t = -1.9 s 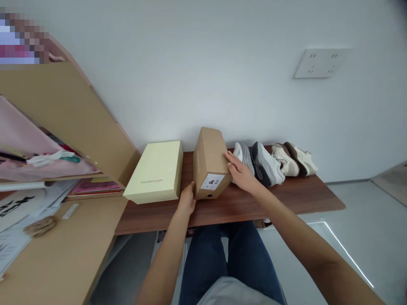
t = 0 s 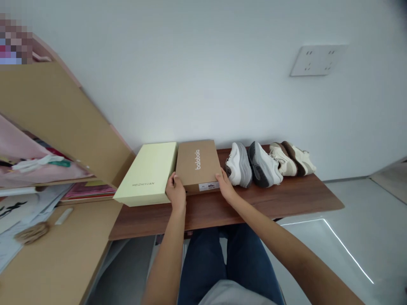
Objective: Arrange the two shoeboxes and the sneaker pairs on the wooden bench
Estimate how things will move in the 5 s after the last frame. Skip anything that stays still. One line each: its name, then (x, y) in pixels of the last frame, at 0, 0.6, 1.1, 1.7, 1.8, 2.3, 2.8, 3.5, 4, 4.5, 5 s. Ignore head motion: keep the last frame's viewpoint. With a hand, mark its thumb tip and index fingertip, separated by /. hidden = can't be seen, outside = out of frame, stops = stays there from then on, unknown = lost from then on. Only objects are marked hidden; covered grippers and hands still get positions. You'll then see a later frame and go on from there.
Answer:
white sneaker with grey sole: (239, 164) (239, 164) (245, 162) (242, 162) (242, 161) (236, 154) (233, 158) stops
white sneaker with grey sole: (264, 164) (264, 164) (265, 164) (263, 163) (262, 162) (256, 158) (254, 158) (257, 158) stops
cream sneaker with brown sole: (284, 160) (284, 160) (284, 160) (284, 160) (284, 160) (284, 160) (284, 160) (284, 160) (281, 157) (282, 151) (280, 152)
cream sneaker with brown sole: (301, 158) (301, 158) (301, 158) (301, 158) (301, 158) (301, 158) (301, 158) (294, 150) (294, 158) (298, 153) (291, 151)
left hand: (175, 176)/(175, 172) (210, 176)/(199, 164) (242, 181)/(237, 169) (250, 183)/(232, 170) (250, 182)/(234, 168) (245, 179)/(242, 164) (241, 171)/(240, 168) (283, 177)/(283, 158) (284, 175)/(277, 168) (286, 169)/(288, 164) (287, 170)/(289, 164)
right hand: (217, 173)/(219, 165) (245, 166)/(243, 156) (278, 166)/(274, 159) (271, 176)/(270, 176) (271, 174)/(269, 172) (258, 173)/(260, 169) (257, 173)/(257, 169) (292, 158)/(290, 153) (304, 172)/(303, 168) (309, 168)/(307, 160) (303, 165)/(301, 159)

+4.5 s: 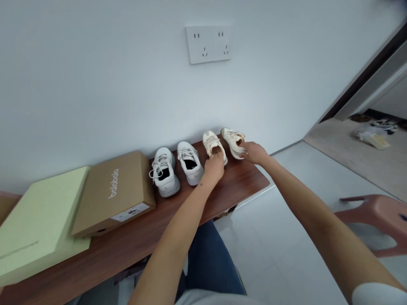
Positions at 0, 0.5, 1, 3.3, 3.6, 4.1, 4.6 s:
white sneaker with grey sole: (165, 171) (165, 171) (165, 171) (165, 171) (163, 170) (172, 179) (180, 177)
white sneaker with grey sole: (190, 163) (190, 163) (190, 163) (190, 163) (188, 161) (202, 173) (207, 173)
cream sneaker with brown sole: (214, 147) (213, 148) (212, 151) (216, 158) stops
cream sneaker with brown sole: (234, 142) (227, 142) (226, 145) (232, 151) stops
left hand: (221, 165)/(222, 158) (222, 164)/(224, 157) (222, 166)/(222, 159) (217, 182)/(208, 172) (175, 182)/(153, 178) (168, 194)/(167, 194) (176, 190)/(178, 189)
right hand: (241, 156)/(239, 149) (236, 155)/(234, 149) (235, 159)/(232, 152) (240, 153)/(245, 153) (188, 180)/(197, 162) (213, 179)/(210, 181) (213, 184)/(219, 182)

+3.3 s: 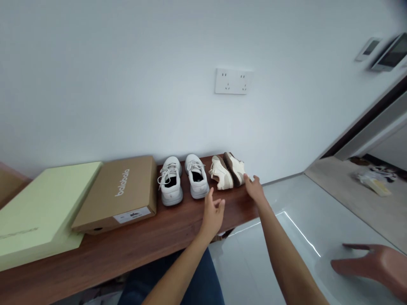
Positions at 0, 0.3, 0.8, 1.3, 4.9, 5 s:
pale yellow shoebox: (46, 212) (46, 212) (46, 212) (46, 212) (17, 224) (27, 222)
white sneaker with grey sole: (170, 180) (170, 178) (178, 188) (186, 187) (176, 192) (176, 192)
white sneaker with grey sole: (196, 175) (196, 173) (207, 187) (213, 187) (205, 189) (205, 189)
left hand: (221, 199)/(213, 188) (180, 191)/(161, 184) (172, 203)/(169, 202) (180, 200)/(180, 199) (2, 267)/outside outside
right hand: (245, 174)/(250, 175) (194, 192)/(205, 176) (217, 195)/(213, 196) (216, 200)/(221, 199) (55, 238)/(84, 217) (55, 241)/(89, 217)

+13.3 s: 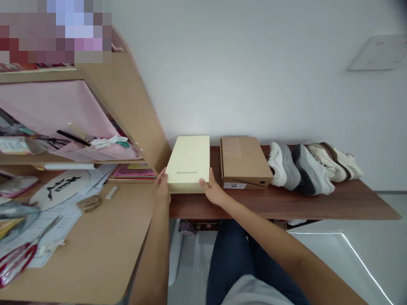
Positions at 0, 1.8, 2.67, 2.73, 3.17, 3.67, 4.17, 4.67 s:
brown cardboard shoebox: (244, 162) (243, 159) (248, 147) (247, 145) (240, 151) (240, 151) (251, 152) (240, 149)
right hand: (199, 179)/(211, 167) (255, 167)/(257, 158) (247, 166)/(249, 149) (247, 165)/(251, 147) (253, 157)/(252, 147) (252, 154)/(254, 142) (278, 153)/(269, 145) (266, 156)/(258, 155)

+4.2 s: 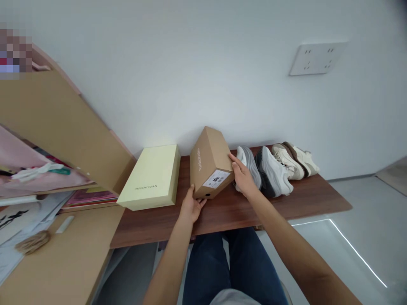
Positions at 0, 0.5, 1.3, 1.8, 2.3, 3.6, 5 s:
brown cardboard shoebox: (211, 163) (199, 161) (199, 168) stops
white sneaker with grey sole: (249, 165) (249, 165) (249, 165) (249, 165) (249, 165) (245, 165) (233, 160)
white sneaker with grey sole: (275, 172) (275, 172) (275, 172) (275, 172) (275, 172) (269, 166) (252, 159)
left hand: (193, 185)/(197, 185) (181, 175)/(179, 172) (182, 181)/(178, 176) (182, 190)/(172, 187) (236, 185)/(229, 173) (246, 182)/(242, 173) (240, 179)/(240, 175)
right hand: (233, 162)/(228, 154) (223, 166)/(220, 164) (219, 177)/(219, 175) (221, 178)/(223, 174) (275, 173)/(270, 165) (277, 179)/(273, 174) (255, 174)/(253, 173)

